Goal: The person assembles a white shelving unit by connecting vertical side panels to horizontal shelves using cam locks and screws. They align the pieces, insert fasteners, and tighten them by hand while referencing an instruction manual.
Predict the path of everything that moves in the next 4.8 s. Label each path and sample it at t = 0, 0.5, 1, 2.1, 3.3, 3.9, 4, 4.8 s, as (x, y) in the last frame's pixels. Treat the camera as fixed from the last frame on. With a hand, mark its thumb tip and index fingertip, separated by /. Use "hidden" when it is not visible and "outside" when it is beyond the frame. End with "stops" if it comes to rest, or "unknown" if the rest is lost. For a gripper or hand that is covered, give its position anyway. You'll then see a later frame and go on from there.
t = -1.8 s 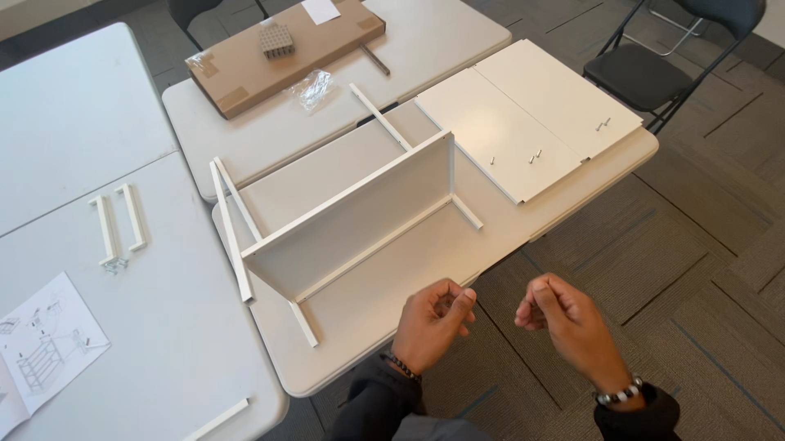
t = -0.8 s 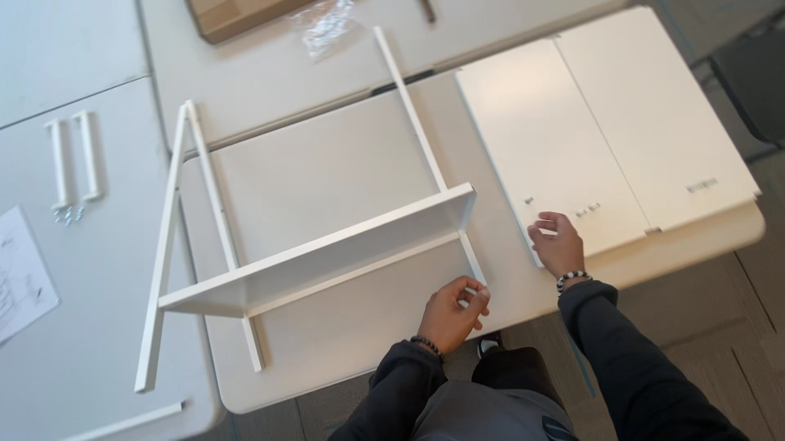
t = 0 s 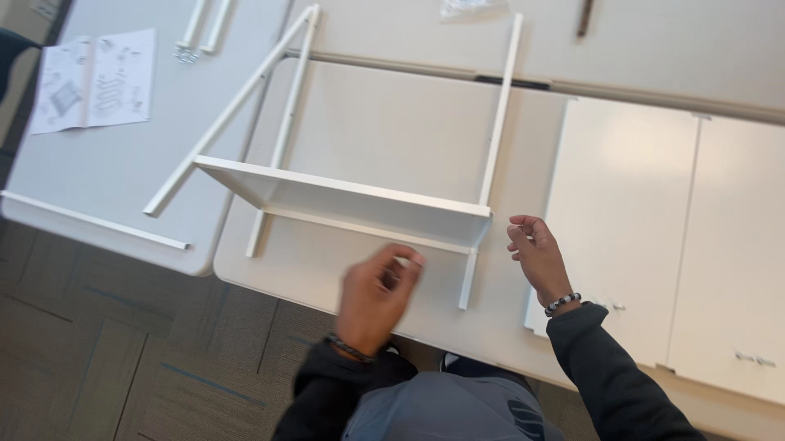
white shelf panel with attached legs: (350, 206) (350, 206) (393, 246) (385, 194) (409, 162) (413, 166) (411, 161) (430, 143)
left hand: (419, 262)/(421, 262) (301, 169)/(297, 176) (302, 128)/(295, 122) (251, 10)/outside outside (220, 30)/(202, 9) (222, 42)/(198, 18) (239, 247)/(252, 239)
right hand: (515, 228)/(513, 220) (459, 168)/(448, 175) (321, 198)/(321, 179) (328, 191)/(302, 175) (371, 204)/(333, 174) (337, 208)/(329, 175) (332, 205)/(328, 171) (262, 220)/(268, 208)

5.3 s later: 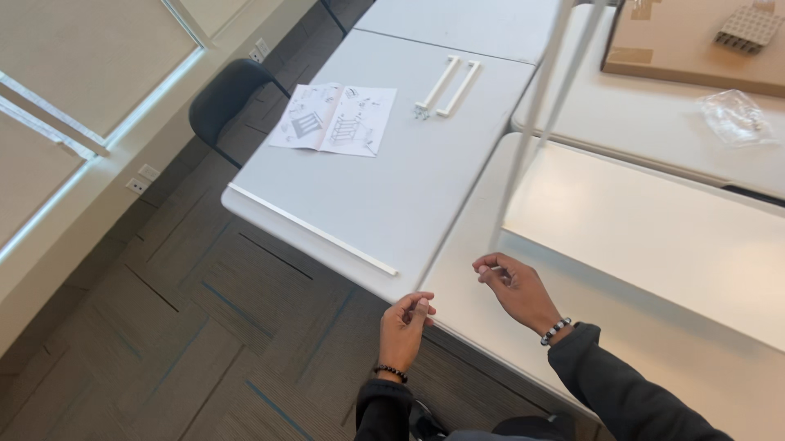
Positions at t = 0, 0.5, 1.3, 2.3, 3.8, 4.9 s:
white shelf panel with attached legs: (662, 245) (662, 245) (662, 245) (662, 245) (689, 271) (688, 268)
small metal Allen key: (369, 149) (369, 149) (372, 151) (346, 191) (477, 235) (486, 232)
left hand: (425, 298)/(434, 297) (338, 249)/(346, 250) (308, 181)/(314, 188) (341, 192)/(349, 190) (474, 233)/(474, 235) (483, 226)/(487, 227)
right hand: (483, 268)/(476, 269) (378, 235)/(377, 235) (371, 149)/(374, 150) (341, 195)/(347, 201) (497, 226)/(497, 217) (502, 219)/(503, 211)

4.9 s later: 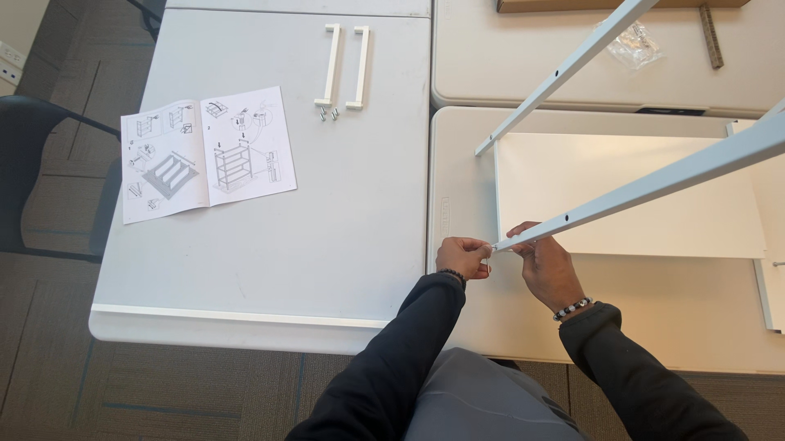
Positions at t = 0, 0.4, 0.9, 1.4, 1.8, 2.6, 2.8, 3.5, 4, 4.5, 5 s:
white shelf panel with attached legs: (626, 196) (629, 197) (630, 194) (635, 189) (638, 190) (643, 190) (644, 190) (648, 190) (657, 192) (645, 200) (629, 196)
small metal Allen key: (489, 255) (491, 258) (482, 249) (491, 230) (486, 249) (486, 253) (485, 253) (485, 250) (487, 247) (473, 275) (481, 250)
left hand: (487, 251)/(487, 248) (491, 250)/(488, 252) (485, 256)/(489, 249) (482, 236)/(487, 227) (478, 235)/(495, 246) (496, 267)/(492, 258) (494, 267)/(487, 259) (487, 269)/(485, 261) (493, 262)/(491, 250) (474, 269)/(477, 267) (482, 248)/(485, 246)
right hand: (518, 246)/(518, 237) (518, 246)/(519, 237) (517, 245)/(519, 238) (517, 244)/(518, 236) (518, 244)/(518, 237) (515, 242)/(516, 237) (515, 240)/(514, 232) (519, 240)/(515, 233) (519, 238)/(514, 232) (524, 258)/(520, 249) (536, 235)/(520, 225)

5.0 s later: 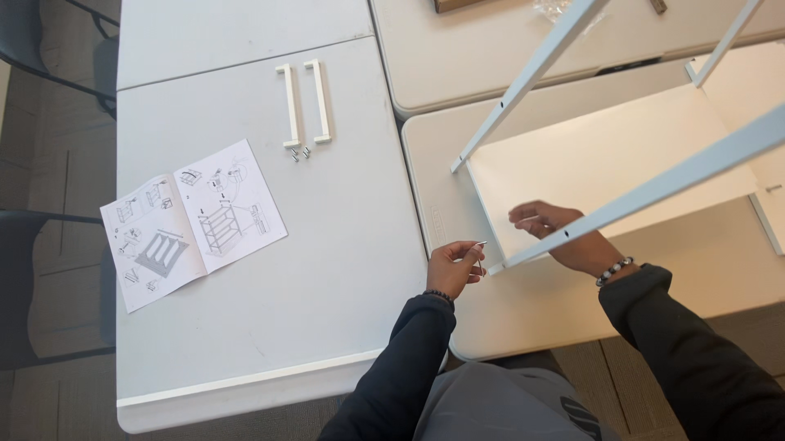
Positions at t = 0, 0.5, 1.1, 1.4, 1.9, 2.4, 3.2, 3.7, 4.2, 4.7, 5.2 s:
white shelf panel with attached legs: (607, 169) (606, 158) (605, 156) (603, 154) stops
small metal Allen key: (480, 251) (463, 193) (456, 168) (457, 171) (458, 171) (457, 171) (460, 170) (461, 170) (462, 165) (457, 150) (463, 171)
left hand: (480, 249)/(482, 246) (464, 197)/(462, 194) (455, 173)/(453, 170) (457, 170)/(456, 168) (455, 166)/(455, 166) (455, 167)/(455, 165) (457, 166)/(456, 164) (467, 171)/(458, 163) (461, 170)/(461, 159) (446, 144)/(458, 146) (446, 157)/(468, 170)
right hand: (528, 227)/(511, 220) (469, 138)/(464, 124) (467, 137)/(468, 140) (467, 135)/(468, 137) stops

